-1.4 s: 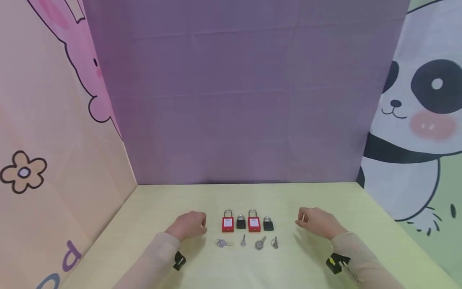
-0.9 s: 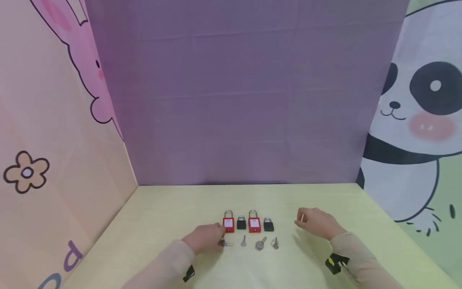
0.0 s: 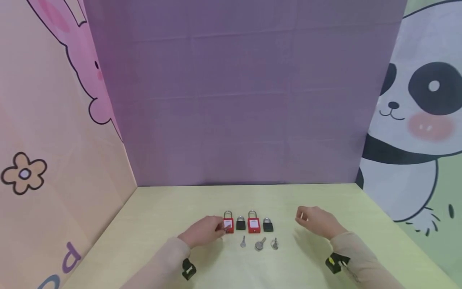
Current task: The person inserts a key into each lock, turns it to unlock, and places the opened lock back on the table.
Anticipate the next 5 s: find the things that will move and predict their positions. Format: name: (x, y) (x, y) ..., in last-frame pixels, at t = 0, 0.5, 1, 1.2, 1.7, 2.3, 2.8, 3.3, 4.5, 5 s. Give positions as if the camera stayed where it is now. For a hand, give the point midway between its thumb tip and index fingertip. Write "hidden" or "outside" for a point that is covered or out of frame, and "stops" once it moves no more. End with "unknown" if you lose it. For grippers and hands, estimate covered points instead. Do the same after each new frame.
silver key with ring: (225, 229) (213, 209) (209, 210) (210, 209) (209, 204) stops
left hand: (225, 234) (216, 212) (213, 213) (212, 212) (211, 207) (218, 205) (216, 208) stops

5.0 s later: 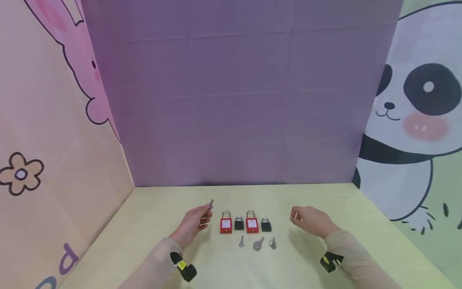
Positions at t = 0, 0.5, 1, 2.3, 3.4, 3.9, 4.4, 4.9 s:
red padlock with white label: (226, 226) (226, 226) (224, 225) (248, 223) (254, 216) (257, 212) (254, 211) (252, 213)
right hand: (292, 220) (240, 219) (223, 226) (245, 225) (254, 206) (257, 208) (256, 207) (252, 211)

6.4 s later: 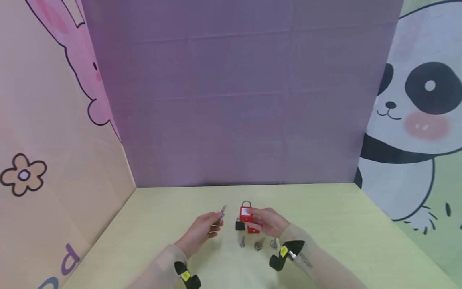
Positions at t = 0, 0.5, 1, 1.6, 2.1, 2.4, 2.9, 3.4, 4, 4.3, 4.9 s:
red padlock with white label: (246, 214) (246, 212) (246, 210) (244, 212) (244, 212) (242, 212) (241, 213) (241, 214) (242, 216) (238, 216) (237, 220)
silver key with ring: (222, 211) (241, 227) (243, 224) (243, 227) (244, 226) (242, 224) (239, 225) (241, 226) (243, 229) (240, 230) (240, 233)
left hand: (224, 217) (242, 232) (245, 229) (247, 228) (247, 226) (245, 223) (247, 232) (242, 231) (230, 200) (238, 198) (241, 199)
right hand: (248, 210) (247, 209) (247, 207) (245, 210) (245, 209) (242, 211) (242, 211) (241, 212) (244, 213) (240, 213) (240, 217)

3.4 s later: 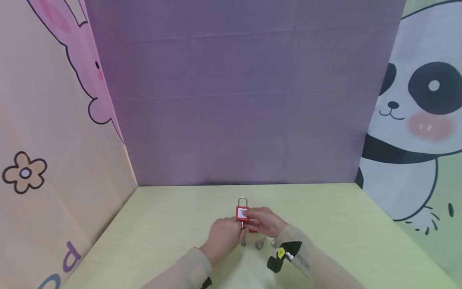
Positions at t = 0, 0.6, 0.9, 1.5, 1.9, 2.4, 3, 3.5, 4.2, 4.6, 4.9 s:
red padlock with white label: (243, 214) (243, 215) (240, 216) (238, 219) (239, 220) (239, 221) (237, 221) (238, 221) (239, 221) (239, 222) (232, 223)
silver key with ring: (243, 226) (245, 229) (241, 230) (241, 233) (242, 233) (241, 234) (239, 235) (239, 235) (241, 235) (242, 236) (234, 236)
left hand: (243, 230) (232, 200) (239, 198) (243, 198) (240, 198) (242, 202) (244, 196) (243, 198) (224, 209) (213, 211) (210, 210)
right hand: (242, 212) (245, 212) (242, 213) (241, 217) (242, 216) (241, 216) (239, 217) (239, 217) (242, 217) (242, 218) (233, 221)

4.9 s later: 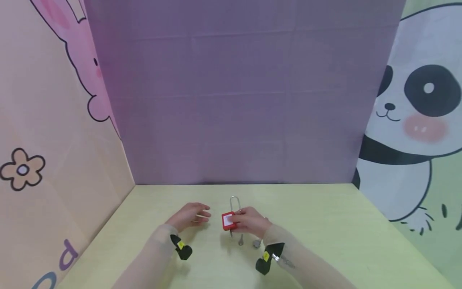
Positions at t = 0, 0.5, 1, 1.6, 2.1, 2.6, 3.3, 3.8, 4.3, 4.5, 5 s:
red padlock with white label: (229, 221) (220, 233) stops
silver key with ring: (231, 234) (223, 245) (225, 249) (224, 247) (226, 248) (226, 249) (225, 248) (225, 249) hidden hidden hidden
right hand: (230, 219) (221, 232) (222, 233) (222, 236) (222, 234) (222, 233) (221, 236) (221, 236) (219, 240) (220, 239) (223, 246)

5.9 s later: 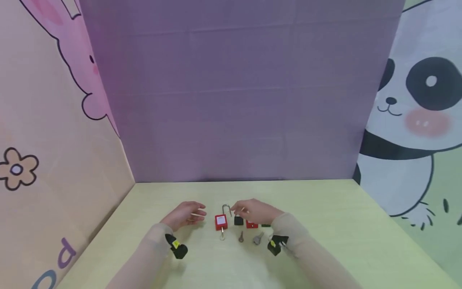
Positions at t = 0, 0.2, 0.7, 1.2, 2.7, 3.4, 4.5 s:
small silver key: (241, 238) (241, 238) (241, 238) (241, 238) hidden (243, 207) (210, 202)
left hand: (203, 207) (203, 207) (203, 208) (205, 208) (241, 239) (242, 217) (214, 206)
right hand: (235, 212) (248, 201) (273, 207) (276, 212) (272, 212) stops

